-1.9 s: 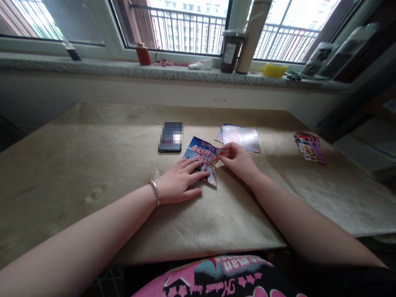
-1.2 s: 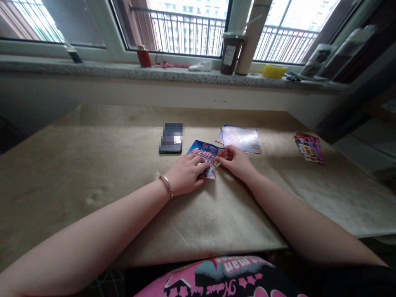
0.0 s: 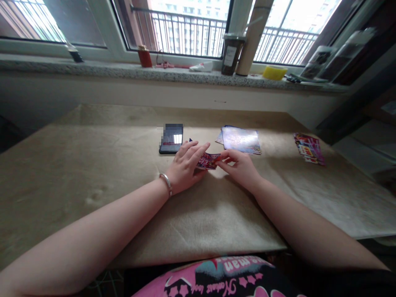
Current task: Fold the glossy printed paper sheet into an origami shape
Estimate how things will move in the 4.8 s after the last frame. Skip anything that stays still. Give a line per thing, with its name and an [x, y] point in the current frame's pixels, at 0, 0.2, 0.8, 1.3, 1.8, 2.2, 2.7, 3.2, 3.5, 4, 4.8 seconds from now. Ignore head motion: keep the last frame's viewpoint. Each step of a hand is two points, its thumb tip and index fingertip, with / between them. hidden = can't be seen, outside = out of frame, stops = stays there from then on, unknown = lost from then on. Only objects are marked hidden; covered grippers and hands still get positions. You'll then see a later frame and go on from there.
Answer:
glossy printed paper sheet: [207, 159] [207, 160] [207, 163] [208, 153] [206, 153] [213, 151] [214, 153] [213, 156] [211, 159] [210, 162] [209, 166]
left hand: [205, 169]/[210, 145] [206, 168]/[210, 146] [208, 165]/[211, 163] [210, 166]/[211, 160] [208, 163]/[209, 163] [205, 159]/[205, 160] [206, 162]/[206, 162] [204, 162]/[206, 162] [208, 165]/[208, 165] [207, 166]/[209, 166] [208, 169]/[207, 170]
right hand: [215, 162]/[215, 161] [215, 164]/[214, 163] [216, 168]/[213, 167] [215, 164]/[215, 166] [216, 163]/[214, 161] [218, 162]/[218, 163] [219, 162]/[217, 162] [220, 162]/[219, 163] [214, 166]/[214, 167] [215, 167]/[212, 168] [211, 170]/[208, 171]

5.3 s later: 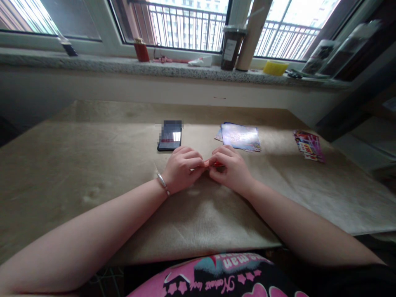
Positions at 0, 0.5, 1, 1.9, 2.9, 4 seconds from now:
glossy printed paper sheet: [208, 164] [208, 162] [209, 161] [213, 152] [213, 154] [205, 159]
left hand: [207, 165]/[204, 170] [205, 164]/[201, 169] [205, 163]/[201, 167] [196, 153]/[199, 151] [200, 166]/[210, 159] [194, 156]/[191, 160]
right hand: [212, 167]/[210, 168] [216, 164]/[214, 165] [218, 163]/[217, 165] [222, 161]/[221, 165] [221, 156]/[219, 156] [222, 171]/[220, 173]

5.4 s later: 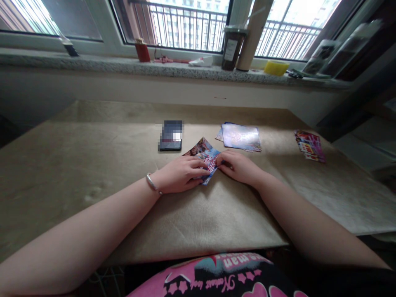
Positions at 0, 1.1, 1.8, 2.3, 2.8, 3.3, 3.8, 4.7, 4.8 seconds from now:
left hand: [204, 181]/[213, 175] [204, 184]/[212, 180] [204, 184]/[212, 182] [203, 182]/[214, 182] [202, 184]/[214, 181] [201, 185]/[213, 180] [205, 185]/[211, 170] [203, 175]/[209, 149] [203, 174]/[209, 149]
right hand: [220, 166]/[218, 168] [219, 165]/[216, 166] [218, 158]/[216, 154] [218, 156]/[220, 157] [220, 154]/[217, 155] [220, 157]/[219, 149] [218, 157]/[220, 152] [216, 161]/[219, 159] [216, 163]/[219, 161]

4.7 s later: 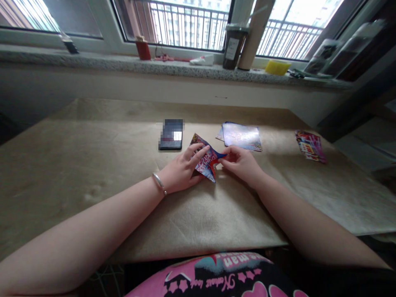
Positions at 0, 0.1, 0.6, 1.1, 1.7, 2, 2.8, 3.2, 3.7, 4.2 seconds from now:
glossy printed paper sheet: [205, 158] [205, 158] [205, 160] [208, 162] [209, 163] [210, 160] [207, 153] [208, 150] [211, 148] [213, 150]
left hand: [205, 174]/[211, 149] [204, 174]/[211, 148] [200, 171]/[210, 155] [204, 168]/[210, 161] [205, 164]/[207, 163] [204, 162]/[206, 161] [207, 162]/[209, 162] [206, 162]/[207, 162] [205, 161]/[205, 160] [205, 160]/[203, 160]
right hand: [218, 161]/[220, 158] [218, 162]/[221, 160] [216, 166]/[220, 169] [217, 166]/[215, 169] [217, 168]/[212, 168] [214, 167]/[211, 164] [214, 163]/[212, 159] [220, 158]/[216, 157] [220, 159]/[216, 159] [221, 159]/[219, 159]

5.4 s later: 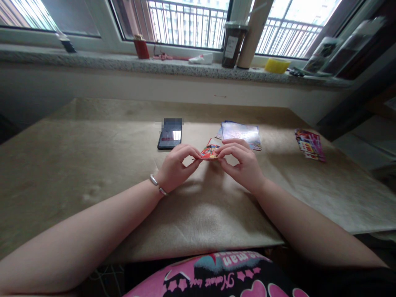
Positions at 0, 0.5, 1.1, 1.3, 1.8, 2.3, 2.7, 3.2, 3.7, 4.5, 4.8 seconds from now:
glossy printed paper sheet: [210, 151] [210, 154] [209, 155] [209, 156] [211, 164] [211, 165] [208, 163] [209, 159] [209, 158] [212, 151] [213, 150]
left hand: [201, 159]/[199, 161] [205, 163]/[203, 164] [206, 165]/[204, 166] [206, 165]/[205, 167] [206, 164]/[203, 167] [207, 166]/[204, 170] [207, 167]/[205, 170] [204, 165]/[201, 169] [204, 164]/[201, 167] [197, 156]/[198, 157] [196, 156]/[197, 156]
right hand: [221, 158]/[218, 161] [216, 163]/[214, 162] [213, 166]/[211, 167] [213, 166]/[210, 167] [211, 165]/[208, 166] [212, 167]/[209, 167] [213, 167]/[210, 167] [217, 164]/[214, 165] [219, 163]/[216, 165] [225, 157]/[221, 159] [226, 156]/[224, 159]

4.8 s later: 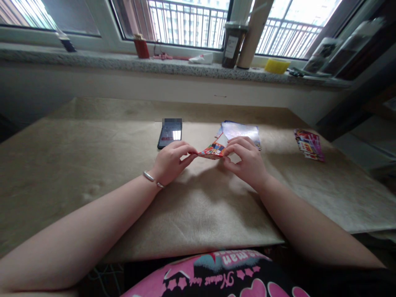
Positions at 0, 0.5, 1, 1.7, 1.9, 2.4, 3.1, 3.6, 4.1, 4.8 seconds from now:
glossy printed paper sheet: [213, 149] [212, 144] [210, 147] [208, 155] [207, 155] [208, 155] [204, 156] [203, 156] [203, 159] [200, 156]
left hand: [196, 155]/[197, 155] [191, 148]/[194, 146] [194, 151]/[198, 150] [202, 169]/[211, 170] [203, 170]/[212, 171] [195, 163]/[200, 161] [185, 153]/[185, 152] [194, 161]/[185, 162] [199, 175]/[205, 166] [201, 176]/[210, 170]
right hand: [226, 155]/[224, 158] [225, 156]/[223, 158] [216, 160]/[215, 160] [220, 157]/[212, 147] [221, 156]/[212, 149] [226, 152]/[222, 153] [221, 165]/[220, 168] [220, 169]/[217, 172] [221, 167]/[216, 170] [217, 161]/[214, 163]

